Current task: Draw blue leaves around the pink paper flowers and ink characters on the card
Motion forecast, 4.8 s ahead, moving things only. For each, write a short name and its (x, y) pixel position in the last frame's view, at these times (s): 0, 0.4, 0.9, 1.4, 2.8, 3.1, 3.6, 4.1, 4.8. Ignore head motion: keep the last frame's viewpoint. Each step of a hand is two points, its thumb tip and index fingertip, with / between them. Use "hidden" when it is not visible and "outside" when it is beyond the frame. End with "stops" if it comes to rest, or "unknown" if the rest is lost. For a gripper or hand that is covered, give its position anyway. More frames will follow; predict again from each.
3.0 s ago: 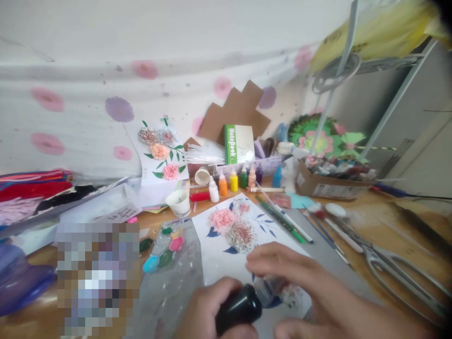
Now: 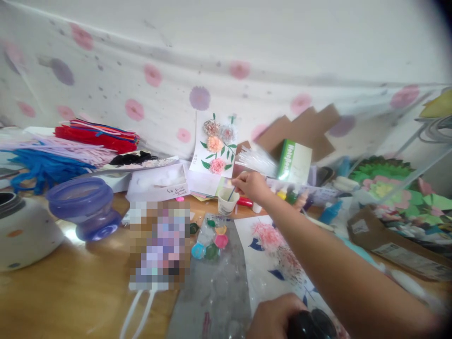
small black ink bottle: (311, 326) (311, 324) (303, 323) (304, 329) (181, 299) (196, 290) (197, 287) (196, 283) (196, 283)
thin blue paintbrush: (232, 191) (233, 191) (231, 194) (250, 184) (238, 193) (236, 191) (247, 194) (262, 204) (376, 299)
left hand: outside/(308, 335) outside/(308, 329) outside/(301, 319) outside (193, 325)/(187, 276) (204, 316)/(204, 281) (199, 336)/(190, 272) unknown
right hand: (232, 183)/(233, 182) (234, 182)/(236, 181) (231, 187)/(232, 186) (249, 180)/(250, 179) (236, 190)/(237, 185) (230, 188)/(232, 184) (248, 197)/(248, 190) (256, 219)/(251, 207) outside/(429, 323)

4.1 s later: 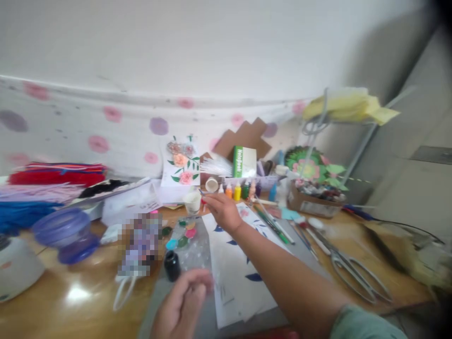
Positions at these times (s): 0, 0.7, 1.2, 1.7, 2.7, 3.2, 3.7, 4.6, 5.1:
thin blue paintbrush: (209, 196) (268, 229) (265, 230) (262, 231) (281, 254) (284, 257) (284, 257) (280, 254) (278, 250)
white tissue: hidden hidden hidden hidden (298, 243) (322, 239) (323, 251) (314, 253) (314, 250)
right hand: (205, 206)/(202, 200) (309, 238)/(296, 233) (279, 196)/(278, 191) unknown

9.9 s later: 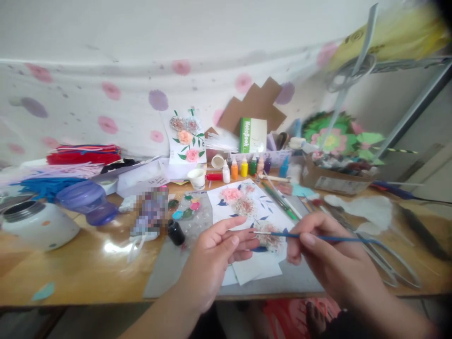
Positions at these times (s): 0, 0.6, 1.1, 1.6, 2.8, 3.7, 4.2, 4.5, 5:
thin blue paintbrush: (318, 237) (427, 206) (427, 218) outside (325, 256) (396, 242) outside outside (415, 254)
white tissue: (369, 211) (369, 211) (392, 208) (396, 242) (296, 247) (303, 246) (303, 245) (319, 246) (315, 251)
left hand: (246, 230)/(245, 219) (322, 244)/(332, 251) (397, 228)/(387, 220) (414, 243)/(396, 235) (297, 223)/(292, 224) (301, 234)/(295, 234) (306, 227)/(290, 221) (319, 235)/(297, 214) (316, 248)/(309, 238)
right hand: (301, 235)/(302, 241) (400, 200)/(401, 198) (399, 212)/(398, 215) outside outside/(336, 298) (376, 236)/(373, 240) (412, 265)/(414, 254) (401, 294)/(402, 277) (389, 250)/(389, 249)

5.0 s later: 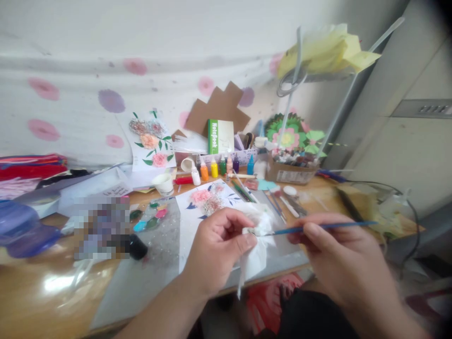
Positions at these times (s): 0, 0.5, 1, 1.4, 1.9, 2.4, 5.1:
small black ink bottle: (135, 247) (135, 247) (135, 247) (135, 247) (135, 247) (135, 247) (140, 231)
thin blue paintbrush: (318, 227) (295, 227) (312, 221) (385, 252) (303, 255) (348, 289) hidden
white tissue: (257, 240) (260, 251) (276, 250) (278, 248) (281, 240) (279, 239) hidden
left hand: (255, 237)/(250, 229) (264, 250)/(257, 239) (268, 241)/(255, 231) (279, 239)/(265, 236) (275, 227)/(259, 224) (276, 225)/(256, 222) (148, 235)/(142, 222)
right hand: (304, 227)/(303, 227) (296, 215)/(298, 222) (315, 209)/(317, 217) (340, 240)/(341, 237) (319, 270)/(305, 278) (339, 279)/(324, 272) unknown

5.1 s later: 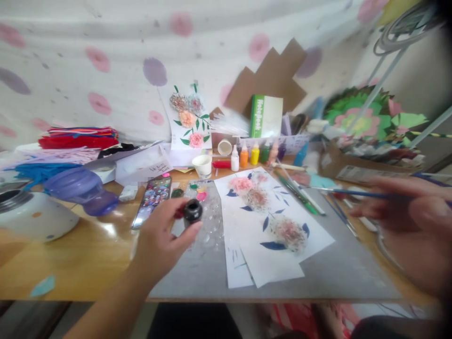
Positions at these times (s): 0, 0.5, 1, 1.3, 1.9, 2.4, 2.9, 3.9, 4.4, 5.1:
small black ink bottle: (192, 214) (248, 191) (249, 186) (249, 188) (239, 192) (238, 193) (237, 207) (217, 203) (222, 206) (223, 204)
thin blue paintbrush: hidden hidden (289, 215) (284, 218) (302, 210) hidden hidden (281, 213) (273, 216) (270, 219)
left hand: (200, 220)/(193, 204) (245, 221)/(250, 207) (242, 222)/(248, 208) (244, 223)/(249, 210) (245, 222)/(247, 208) (243, 222)/(246, 210) (245, 233)/(247, 219) (235, 214)/(228, 209) (240, 220)/(233, 213) (238, 217)/(234, 211)

